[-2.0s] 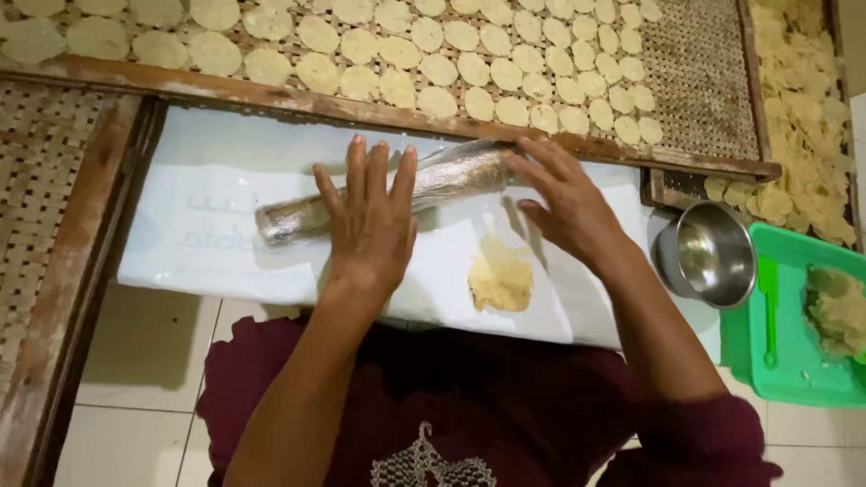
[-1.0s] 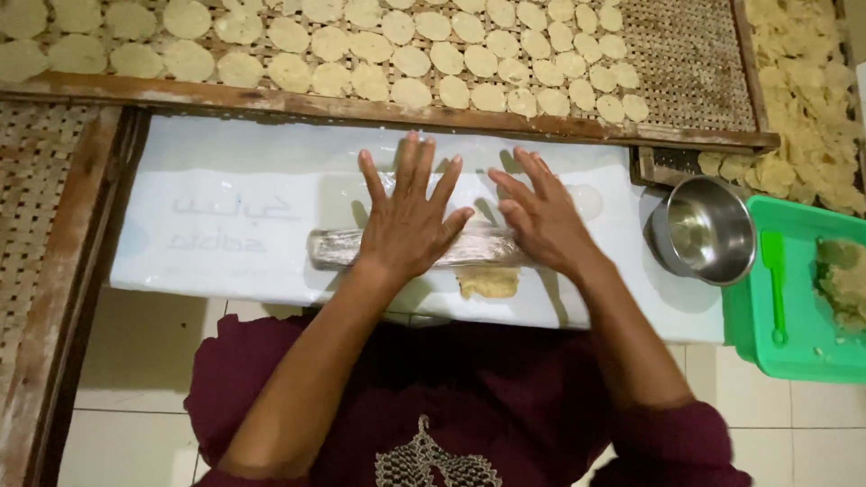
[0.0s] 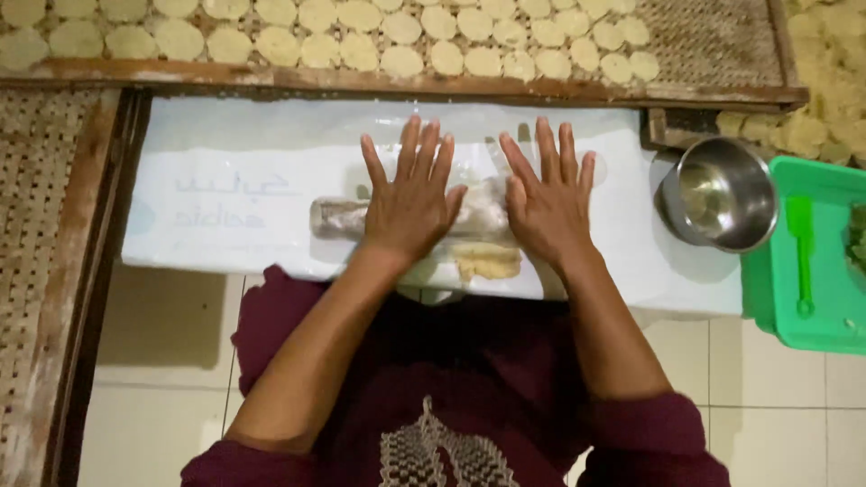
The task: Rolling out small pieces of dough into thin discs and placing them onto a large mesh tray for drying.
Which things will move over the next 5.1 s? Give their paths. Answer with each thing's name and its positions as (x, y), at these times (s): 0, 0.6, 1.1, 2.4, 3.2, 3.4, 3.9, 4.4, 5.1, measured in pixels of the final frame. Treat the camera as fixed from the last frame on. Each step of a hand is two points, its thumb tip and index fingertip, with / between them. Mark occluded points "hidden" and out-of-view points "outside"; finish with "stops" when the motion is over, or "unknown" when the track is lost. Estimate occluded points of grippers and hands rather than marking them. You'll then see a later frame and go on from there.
plastic-wrapped wooden rolling pin: (433, 216) (416, 165) (336, 141) (328, 140) stops
small translucent plastic cutter cup: (593, 172) (593, 172) (463, 207) (457, 208) (456, 211) (460, 204) (508, 179) (553, 206) (460, 206)
left hand: (461, 181)/(447, 136) (411, 186)/(429, 148) (350, 172)/(346, 114) (345, 150)/(330, 89) (348, 151)/(334, 98) (351, 154)/(338, 99) (352, 160)/(343, 106) (354, 156)/(350, 105) (353, 156)/(350, 109)
right hand: (513, 180)/(505, 138) (579, 211)/(562, 166) (489, 232)/(458, 196) (490, 228)/(451, 207) (476, 231)/(454, 189) (484, 228)/(459, 187) (532, 209)/(525, 185) (563, 229)/(546, 185) (486, 234)/(456, 190)

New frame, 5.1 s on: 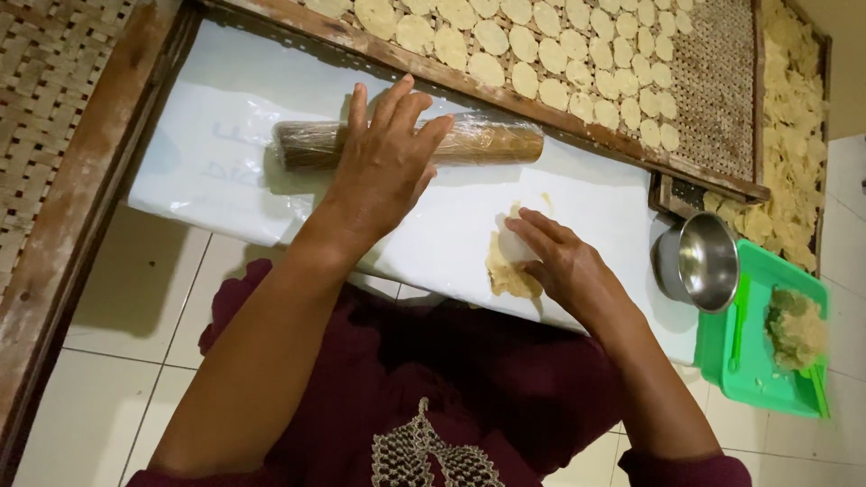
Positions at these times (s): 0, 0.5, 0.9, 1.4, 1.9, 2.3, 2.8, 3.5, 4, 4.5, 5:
small translucent plastic cutter cup: (518, 242) (516, 246) (516, 242) (534, 235) (563, 243) (584, 248) (609, 255) stops
left hand: (427, 167)/(446, 121) (421, 168)/(445, 129) (422, 168)/(445, 132) (428, 189)/(455, 148) (429, 188)/(456, 151) (429, 188)/(456, 153) (431, 190)/(456, 156) (432, 195)/(462, 159) (434, 200)/(462, 160) stops
right hand: (528, 271)/(510, 223) (533, 270)/(508, 234) (529, 260)/(508, 225) (542, 261)/(534, 217) (576, 254)/(565, 232) (552, 228)/(530, 218) (526, 260)/(522, 251) (521, 249)/(510, 247) (533, 247)/(526, 237) (544, 248)/(529, 243) (542, 234)/(539, 211)

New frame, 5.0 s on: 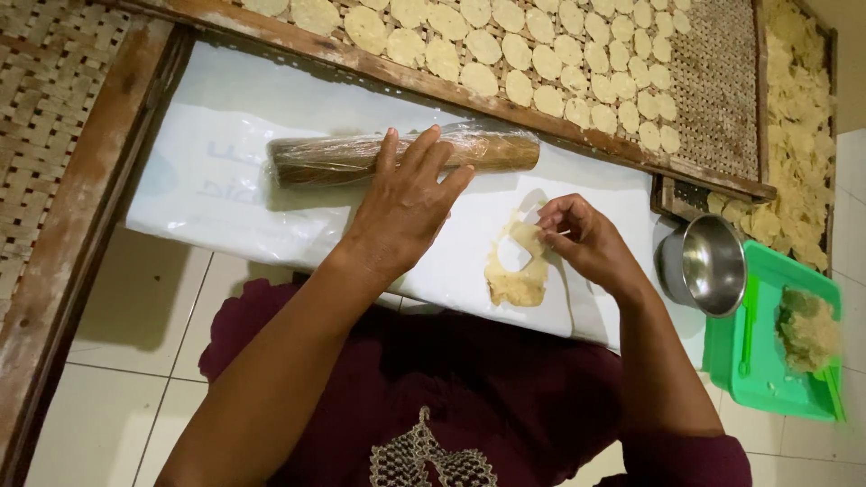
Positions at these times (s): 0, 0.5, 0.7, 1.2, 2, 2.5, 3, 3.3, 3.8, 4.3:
plastic-wrapped wooden rolling pin: (405, 156) (405, 156) (412, 151) (420, 136) (408, 139) stops
thin round dough disc: (526, 237) (562, 206) (596, 183) (728, 107) (704, 45) (705, 41) (702, 41) (688, 39) stops
left hand: (436, 210)/(464, 174) (441, 210)/(468, 178) (446, 203)/(470, 178) (464, 207)/(506, 177) (459, 210)/(476, 185) (460, 206)/(480, 187) (460, 207)/(480, 189) (465, 216)/(486, 189) (487, 191)/(525, 153) (490, 184)/(534, 165)
right hand: (545, 239)/(541, 216) (576, 211)/(580, 184) (605, 188)/(611, 165) (732, 116)/(730, 113) (704, 48)/(692, 53) (710, 45)/(696, 53) (698, 53)/(691, 60) (671, 64)/(680, 54) (671, 131)/(696, 85) (534, 229)/(554, 194)

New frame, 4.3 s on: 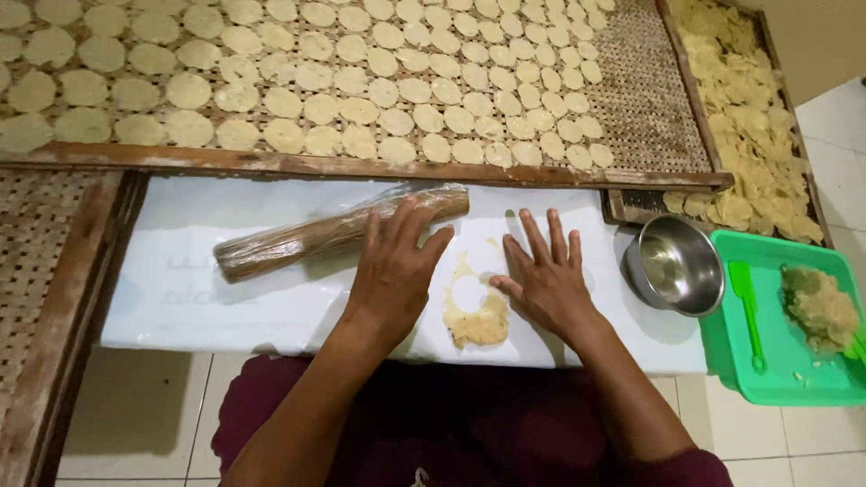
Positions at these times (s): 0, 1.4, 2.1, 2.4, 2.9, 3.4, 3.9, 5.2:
left hand: (418, 256)/(448, 232) (419, 274)/(447, 251) (420, 278)/(446, 253) (423, 278)/(448, 256) (421, 276)/(446, 253) (428, 281)/(444, 250) (426, 275)/(448, 257) (434, 277)/(448, 263)
right hand: (490, 279)/(507, 240) (477, 326)/(474, 286) (529, 300)/(512, 265) (538, 318)/(518, 313) (527, 309)/(496, 274) (548, 355)/(510, 317) (540, 324)/(508, 284) (551, 328)/(519, 282)

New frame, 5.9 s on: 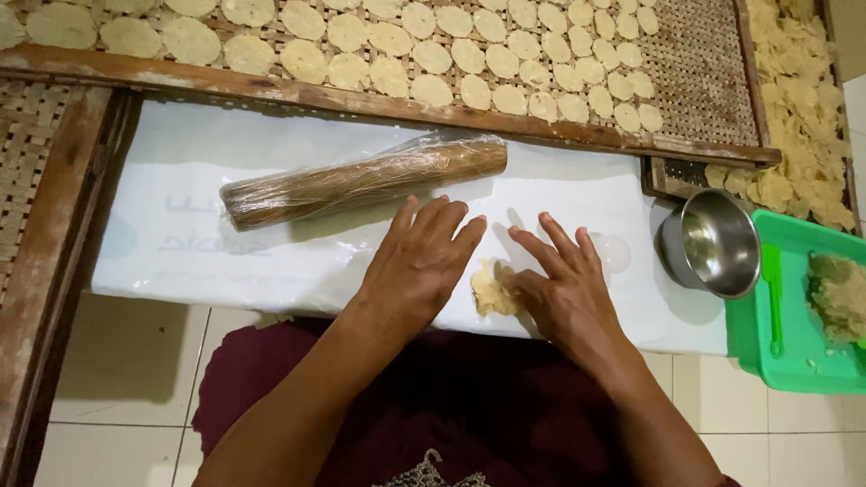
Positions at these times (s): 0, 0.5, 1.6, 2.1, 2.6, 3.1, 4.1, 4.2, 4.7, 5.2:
plastic-wrapped wooden rolling pin: (365, 181) (365, 181) (365, 181) (365, 181) (365, 181) (365, 181) (367, 184) (369, 182) (436, 279) (504, 269)
small piece of yellow dough: (497, 288) (495, 289) (500, 280) (526, 284) (538, 283) (510, 279) (501, 283) stops
left hand: (460, 244)/(481, 230) (458, 245)/(475, 232) (459, 246)/(481, 231) (471, 248)/(488, 234) (474, 247)/(488, 236) (468, 246)/(486, 229) (409, 210)/(440, 178) (403, 215)/(421, 146) (456, 288)/(476, 241) (513, 263)/(508, 214)
right hand: (515, 292)/(513, 285) (508, 279)/(489, 268) (498, 305)/(507, 284) (547, 287)/(558, 283) (546, 302)/(557, 279) (533, 288)/(539, 261) (601, 271)/(591, 237) (609, 264)/(603, 227) (526, 283)/(508, 219) (545, 270)/(548, 223)

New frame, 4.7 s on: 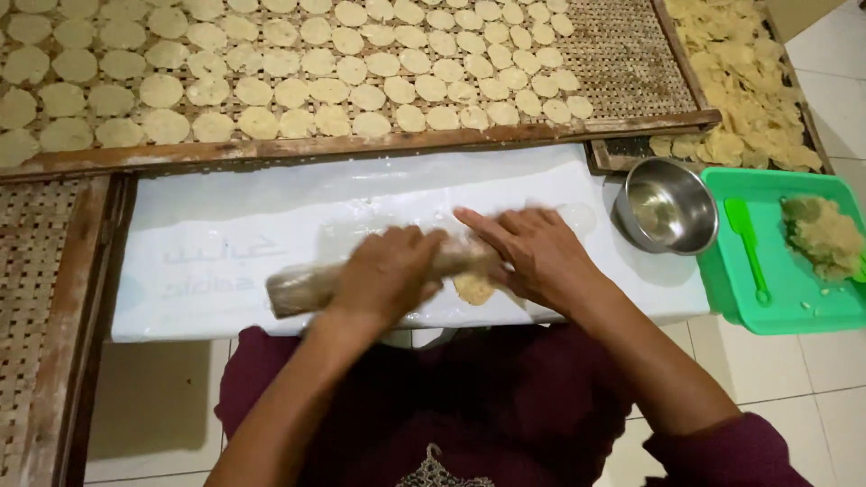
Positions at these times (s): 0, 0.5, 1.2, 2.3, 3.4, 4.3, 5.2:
plastic-wrapped wooden rolling pin: (395, 271) (450, 257) (455, 209) (393, 180) (455, 254) (458, 198) (419, 174)
small piece of yellow dough: (474, 281) (474, 281) (474, 281) (485, 260) stops
left hand: (433, 283)/(442, 237) (477, 251)/(467, 208) (470, 165)/(472, 111) (400, 210)/(367, 195) (485, 262)/(465, 226) (454, 137)/(480, 97) (423, 215)/(403, 174)
right hand: (493, 266)/(461, 211) (507, 252)/(505, 209) (507, 176)/(510, 139) (504, 240)/(501, 221) (514, 253)/(510, 214) (508, 158)/(516, 124) (554, 189)/(559, 159)

